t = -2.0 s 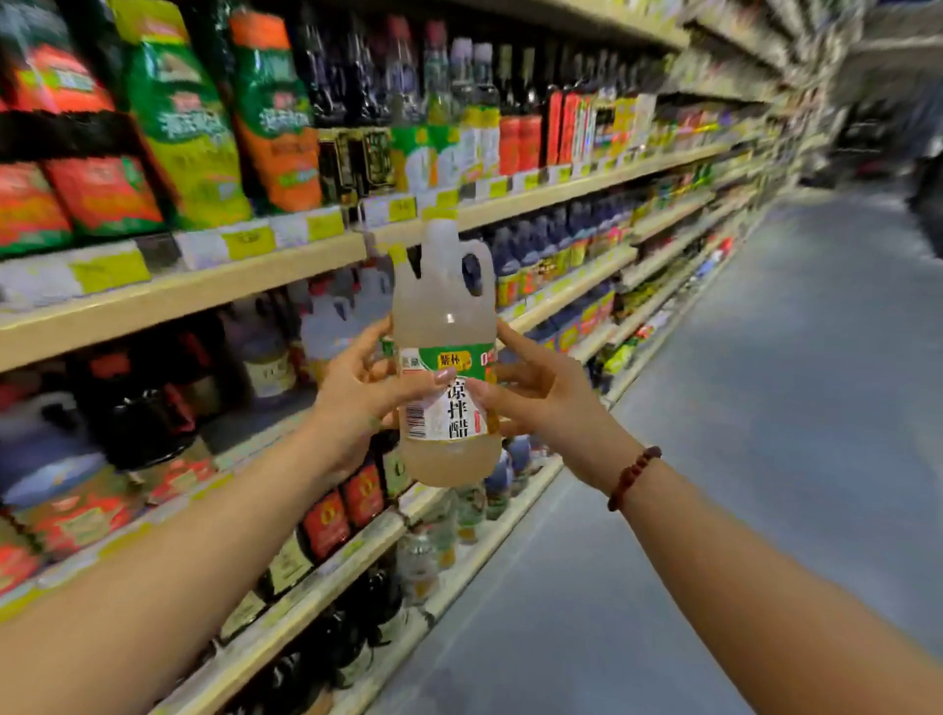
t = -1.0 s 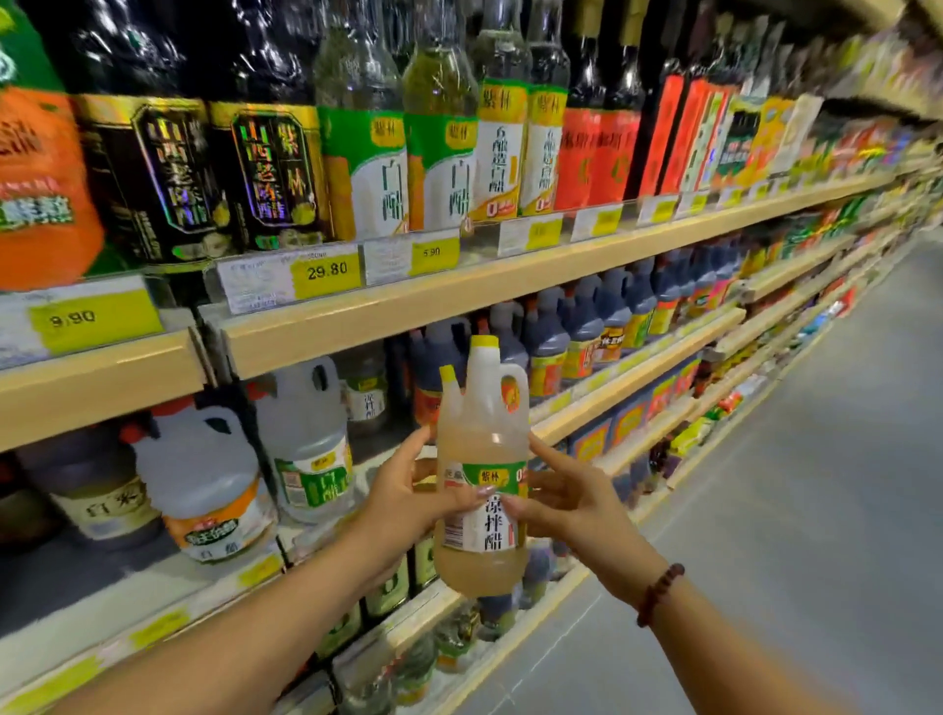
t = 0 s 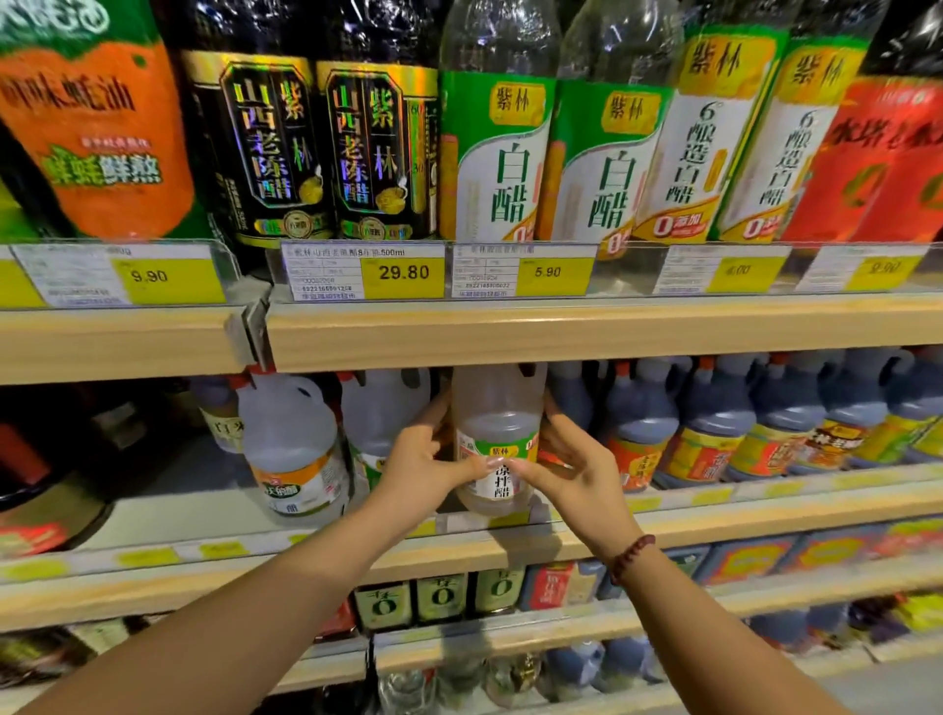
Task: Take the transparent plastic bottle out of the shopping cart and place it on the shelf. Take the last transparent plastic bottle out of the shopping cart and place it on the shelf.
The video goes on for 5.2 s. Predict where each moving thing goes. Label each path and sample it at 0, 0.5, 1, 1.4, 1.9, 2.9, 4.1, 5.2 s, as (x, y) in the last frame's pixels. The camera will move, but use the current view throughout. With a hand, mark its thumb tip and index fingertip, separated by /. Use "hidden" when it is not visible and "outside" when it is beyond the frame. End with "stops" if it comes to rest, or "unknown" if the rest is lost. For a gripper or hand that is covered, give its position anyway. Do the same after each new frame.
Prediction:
left hand: (500, 460)/(471, 427) (492, 467)/(473, 441) (492, 470)/(465, 453) (472, 455)/(444, 426) (475, 444)/(477, 446) (307, 545)/(289, 511) unknown
right hand: (513, 465)/(528, 412) (505, 469)/(516, 421) (497, 474)/(507, 428) (491, 447)/(501, 438) (489, 439)/(518, 459) (338, 538)/(351, 473) unknown

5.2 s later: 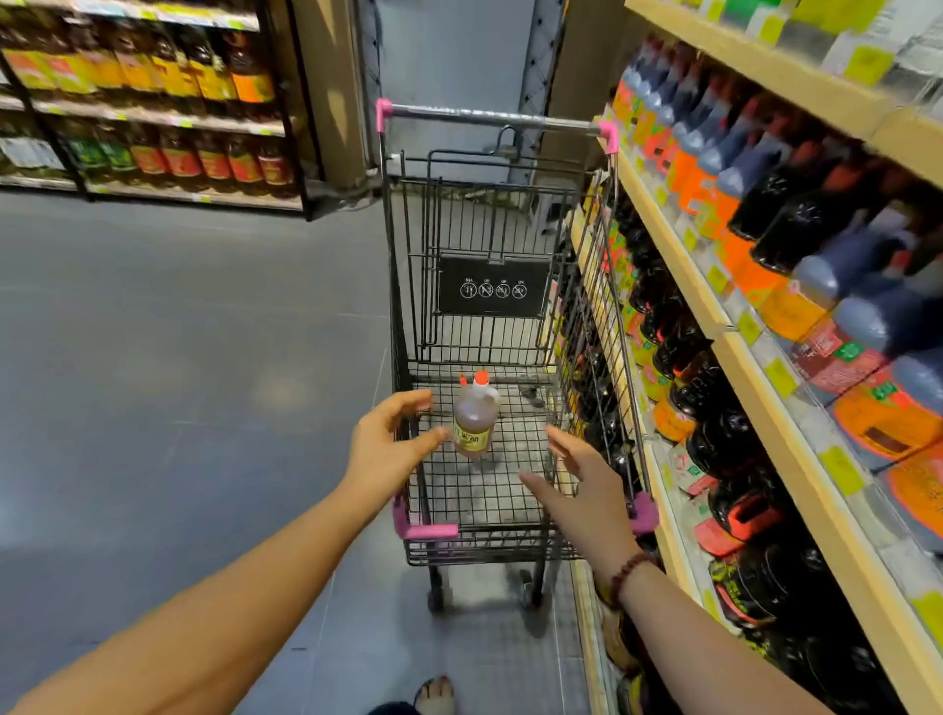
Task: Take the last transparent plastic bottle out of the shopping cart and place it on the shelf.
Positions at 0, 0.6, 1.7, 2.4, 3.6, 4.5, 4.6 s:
clear vinegar jug with red cap and pale yellow label: (474, 417) (474, 417) (478, 409) (501, 353) (657, 254) hidden hidden
left hand: (449, 428)/(435, 389) (464, 379)/(458, 363) (462, 383)/(468, 388) (487, 321)/(495, 323) (656, 272)/(689, 164) unknown
right hand: (516, 472)/(541, 423) (501, 404)/(513, 384) (490, 404)/(487, 396) (523, 319)/(519, 327) (646, 258)/(758, 188) unknown

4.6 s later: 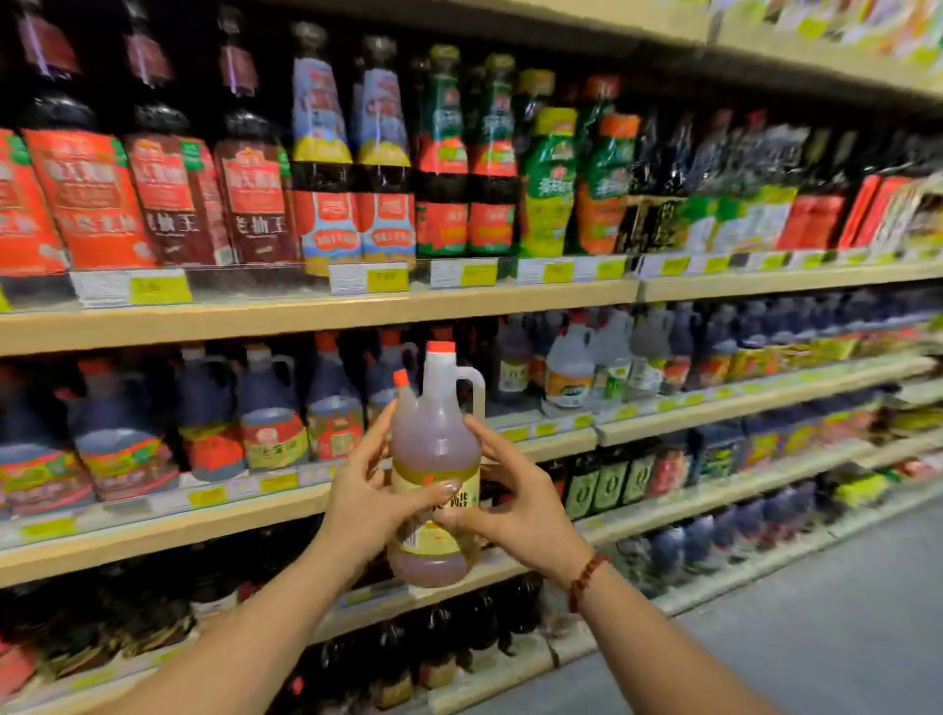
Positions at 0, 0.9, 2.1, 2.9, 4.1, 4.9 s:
clear vinegar jug with red cap and pale yellow label: (435, 472) (530, 387) (524, 381) (530, 381) stops
left hand: (453, 494)/(408, 400) (546, 385)/(508, 349) (542, 389)/(513, 347) (541, 374)/(519, 349) (423, 460)/(396, 441) outside
right hand: (439, 509)/(464, 416) (536, 391)/(548, 344) (538, 397)/(541, 363) (542, 383)/(550, 363) (445, 455)/(435, 419) outside

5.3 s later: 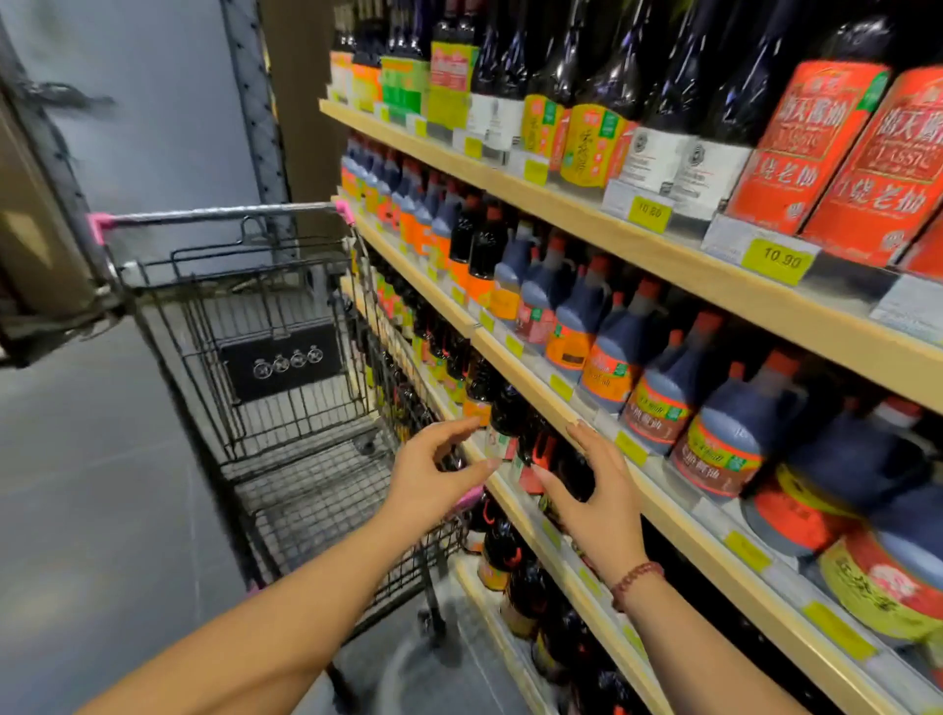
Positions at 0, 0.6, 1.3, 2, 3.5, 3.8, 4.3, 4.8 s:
left hand: (499, 463)/(485, 419) (622, 383)/(624, 353) (662, 354)/(664, 347) (649, 366)/(652, 349) (716, 411)/(735, 403) (804, 461)/(836, 425) (784, 479)/(829, 429) (820, 479)/(836, 439)
right hand: (534, 468)/(560, 423) (623, 409)/(658, 379) (627, 400)/(682, 378) (645, 410)/(687, 385) (809, 467)/(856, 464) (814, 484)/(847, 468) (814, 504)/(856, 471) (803, 490)/(857, 465)

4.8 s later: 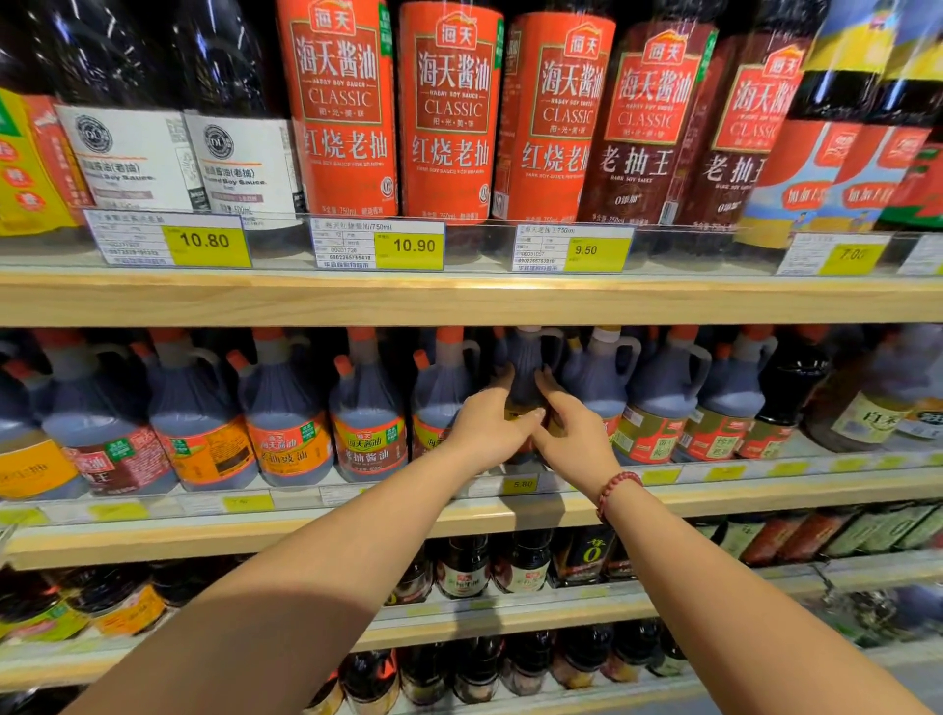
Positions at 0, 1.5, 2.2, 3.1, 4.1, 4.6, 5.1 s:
dark soy sauce jug with pale cap and red label: (526, 386) (557, 399) hidden hidden hidden hidden hidden
left hand: (539, 405)/(516, 363) (732, 475)/(744, 448) (927, 435)/(913, 401) (887, 382)/(855, 359) outside outside outside
right hand: (529, 417)/(536, 371) (767, 473)/(785, 433) outside (890, 409)/(915, 389) outside outside outside

